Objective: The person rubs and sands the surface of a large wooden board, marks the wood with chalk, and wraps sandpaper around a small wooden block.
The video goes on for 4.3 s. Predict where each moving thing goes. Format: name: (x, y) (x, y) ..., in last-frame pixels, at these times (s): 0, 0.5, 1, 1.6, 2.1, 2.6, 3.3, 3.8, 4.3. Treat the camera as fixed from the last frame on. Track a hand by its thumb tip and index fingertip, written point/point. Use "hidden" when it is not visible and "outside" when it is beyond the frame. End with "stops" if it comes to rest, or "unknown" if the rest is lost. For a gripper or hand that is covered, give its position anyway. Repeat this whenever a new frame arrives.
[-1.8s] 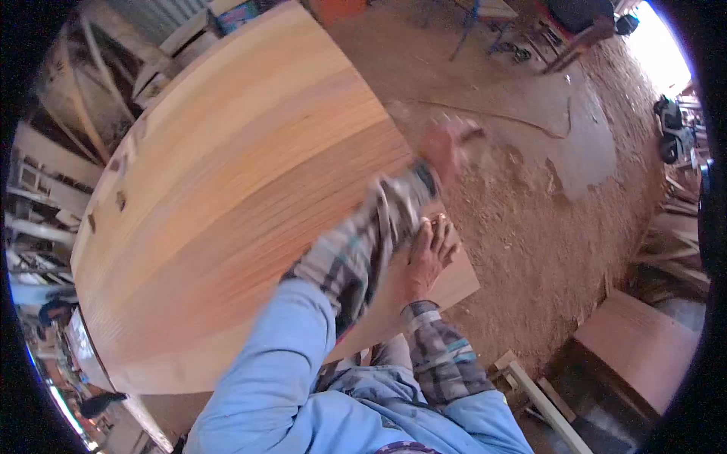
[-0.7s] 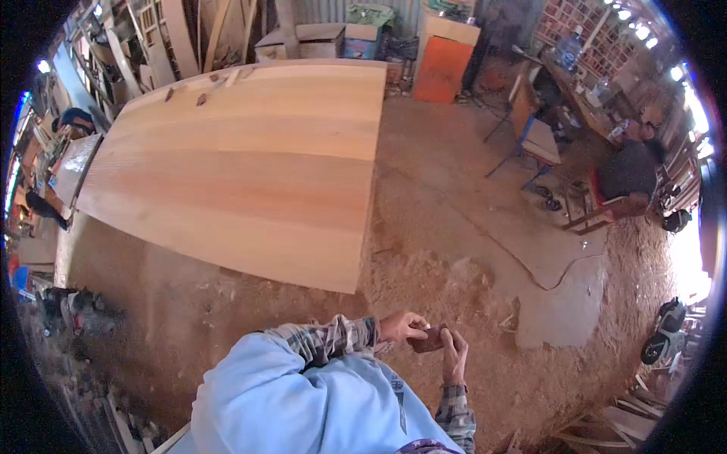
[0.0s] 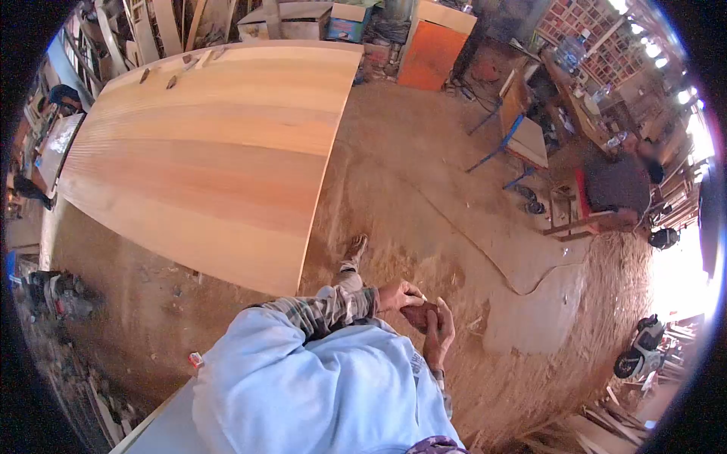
folded maroon sandpaper with thin wooden backing: (421, 316) (445, 152) (447, 83) (402, 36) (375, 13) (329, 20) (266, 74) (292, 83) (299, 83)
left hand: (423, 302)/(425, 303) (443, 137)/(440, 135) (444, 76)/(443, 77) (394, 29)/(385, 31) (375, 14)/(374, 18) (336, 19)/(334, 22) (368, 78)/(370, 84) (368, 76)/(370, 81) (370, 73)/(370, 78)
right hand: (435, 312)/(437, 303) (454, 147)/(449, 152) (450, 75)/(448, 75) (398, 28)/(392, 32) (370, 10)/(368, 13) (329, 19)/(327, 24) (264, 71)/(262, 75) (287, 80)/(285, 82) (300, 81)/(298, 83)

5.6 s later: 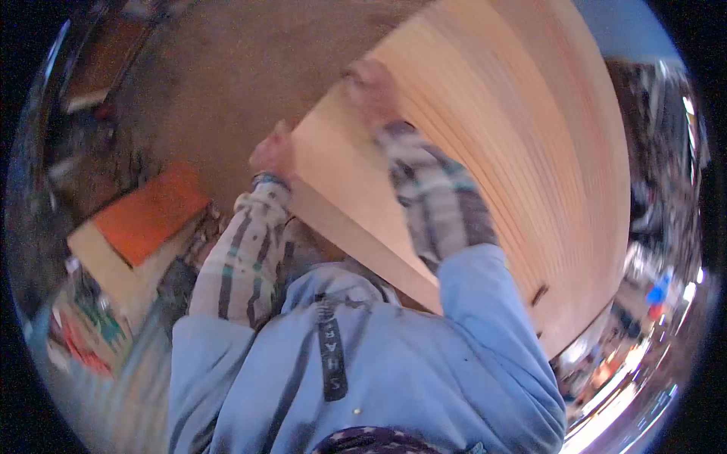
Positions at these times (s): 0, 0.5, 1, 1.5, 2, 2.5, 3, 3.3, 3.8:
folded maroon sandpaper with thin wooden backing: (352, 78) (464, 202) (522, 279) (455, 204) (419, 162) (439, 182) (431, 174) (299, 59) (303, 79)
left hand: (285, 126)/(280, 138) (269, 112)/(264, 124) (258, 110)/(248, 122) (253, 108)/(243, 119) (253, 110)/(240, 118) (261, 116)/(253, 125) (259, 119)/(259, 131) stops
right hand: (358, 87)/(359, 81) (457, 198)/(460, 193) (516, 272)/(518, 268) (457, 212)/(459, 203) (427, 179)/(429, 173) (434, 181)/(438, 180) (421, 166)/(424, 165) (306, 69)/(313, 64) (309, 89)/(316, 86)

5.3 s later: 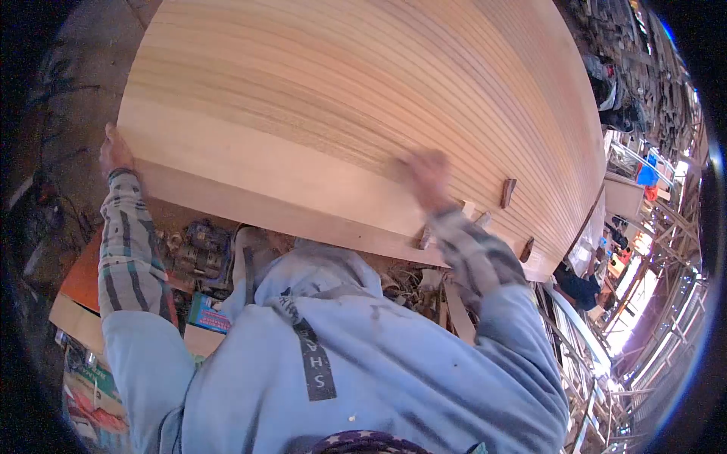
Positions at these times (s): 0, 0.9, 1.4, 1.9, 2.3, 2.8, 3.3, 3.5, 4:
folded maroon sandpaper with thin wooden backing: (403, 165) (190, 93) (199, 91) (168, 84) (202, 92) (209, 93) (223, 96) (125, 71) (167, 81)
right hand: (399, 169)/(397, 158) (195, 99)/(189, 90) (189, 92)/(194, 88) (158, 83)/(160, 80) (189, 89)/(190, 84) (196, 93)/(201, 87) (208, 94)/(213, 89) (130, 76)/(133, 70) (165, 84)/(166, 80)

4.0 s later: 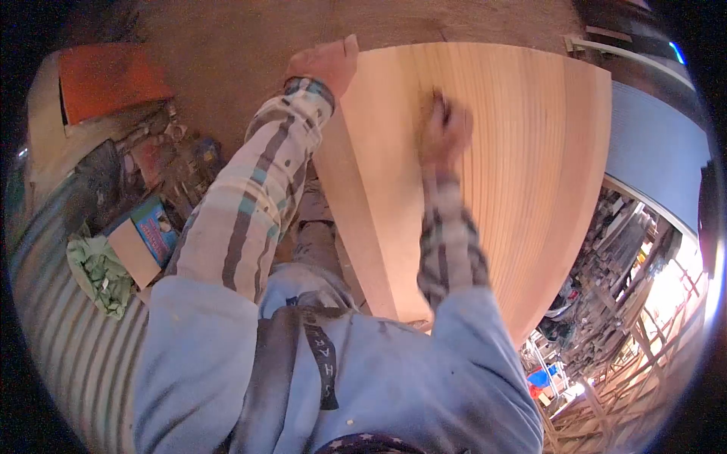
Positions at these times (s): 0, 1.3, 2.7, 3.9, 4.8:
folded maroon sandpaper with thin wooden backing: (441, 106) (416, 42) (429, 235) (432, 258) (429, 223)
left hand: (350, 40)/(336, 54) (349, 44)/(333, 45) (334, 20)/(318, 22) (330, 5)/(303, 6) (344, 18)/(317, 25)
right hand: (438, 105)/(440, 103) (410, 52)/(416, 56) (426, 232)/(429, 231) (430, 260)/(437, 255) (425, 223)/(429, 221)

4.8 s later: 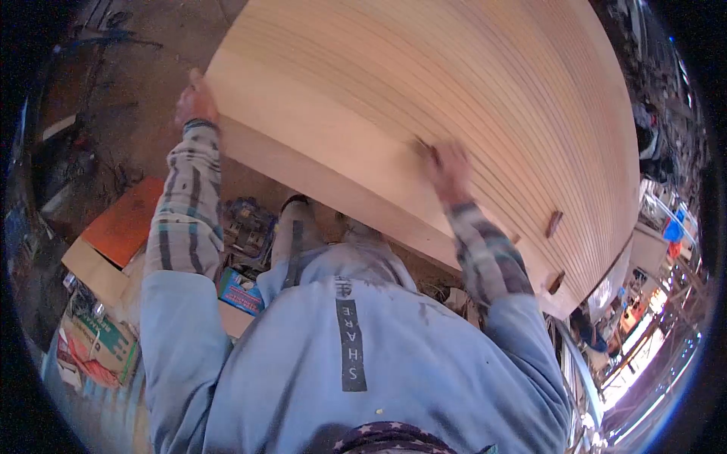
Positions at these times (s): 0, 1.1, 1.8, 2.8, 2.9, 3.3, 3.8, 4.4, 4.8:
folded maroon sandpaper with thin wooden backing: (428, 150) (355, 84) (422, 137) (374, 114) (372, 116) (467, 183) (518, 228) (523, 264) (525, 251)
small pale wooden block: (515, 239) (515, 239) (515, 239) (515, 239) (515, 239) (515, 239) (515, 239) (516, 243) (518, 212)
crumpled whitish plastic packet: (490, 251) (490, 251) (490, 251) (490, 251) (490, 251) (490, 251) (490, 251) (505, 257) (477, 234)
left hand: (195, 71)/(196, 89) (200, 71)/(212, 83) (203, 70)/(214, 83) (198, 68)/(196, 79) (198, 67)/(196, 78) (197, 68)/(191, 83) (281, 150)/(266, 130) (490, 264)/(507, 246) (477, 234)/(479, 220)
right hand: (424, 153)/(428, 148) (339, 81)/(346, 74) (411, 128)/(414, 125) (383, 131)/(377, 113) (388, 131)/(386, 120) (462, 190)/(461, 177) (511, 228)/(511, 216) (520, 265)/(526, 261) (519, 256)/(523, 247)

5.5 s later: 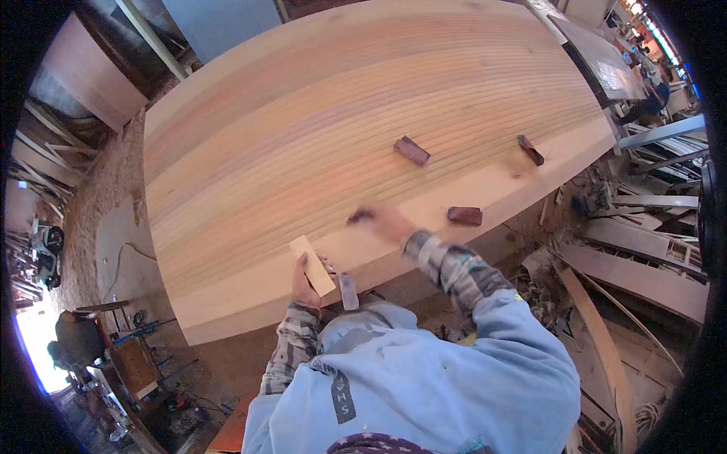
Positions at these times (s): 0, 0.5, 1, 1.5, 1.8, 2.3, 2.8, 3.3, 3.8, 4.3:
folded maroon sandpaper with thin wooden backing: (361, 216) (386, 187) (346, 302) (320, 293) (443, 240) (515, 154) (498, 169) (415, 245) (541, 247) (588, 236)
folded purplish sandpaper piece: (411, 151) (382, 174) (345, 284) (316, 288) (350, 281) (413, 253) (423, 245) hidden hidden hidden
folded reddish-brown sandpaper piece: (465, 216) (465, 216) (465, 216) (465, 216) (465, 216) (523, 145) (492, 159) (408, 239) (530, 242) (578, 235)
curled dark brown sandpaper piece: (530, 150) (530, 150) (530, 150) (530, 150) (530, 150) (526, 160) (482, 162) (404, 236) (518, 241) hidden
small pale wooden block: (312, 266) (323, 270) (301, 296) (304, 282) (334, 264) (394, 235) (402, 227) (396, 237) (522, 239) (579, 232)
small translucent plastic bottle: (349, 292) (347, 293) (306, 305) hidden hidden hidden hidden hidden hidden hidden
crumpled whitish plastic packet: (326, 268) hidden hidden hidden (345, 271) (410, 237) hidden hidden hidden hidden
left hand: (303, 254)/(321, 257) (314, 264)/(325, 261) (290, 292)/(301, 291) (294, 283)/(311, 281) (329, 254)/(347, 255) (402, 217)/(409, 213) (412, 222)/(419, 217) (407, 241)/(418, 235) (533, 238)/(535, 229) (592, 243)/(588, 240)
right hand: (363, 222)/(356, 215) (388, 190)/(384, 173) (348, 301)/(349, 295) (317, 304)/(316, 291) (427, 258)/(431, 239) (515, 164)/(518, 157) (498, 177)/(500, 164) (427, 259)/(439, 239) (545, 255)/(549, 244) (588, 245)/(591, 240)

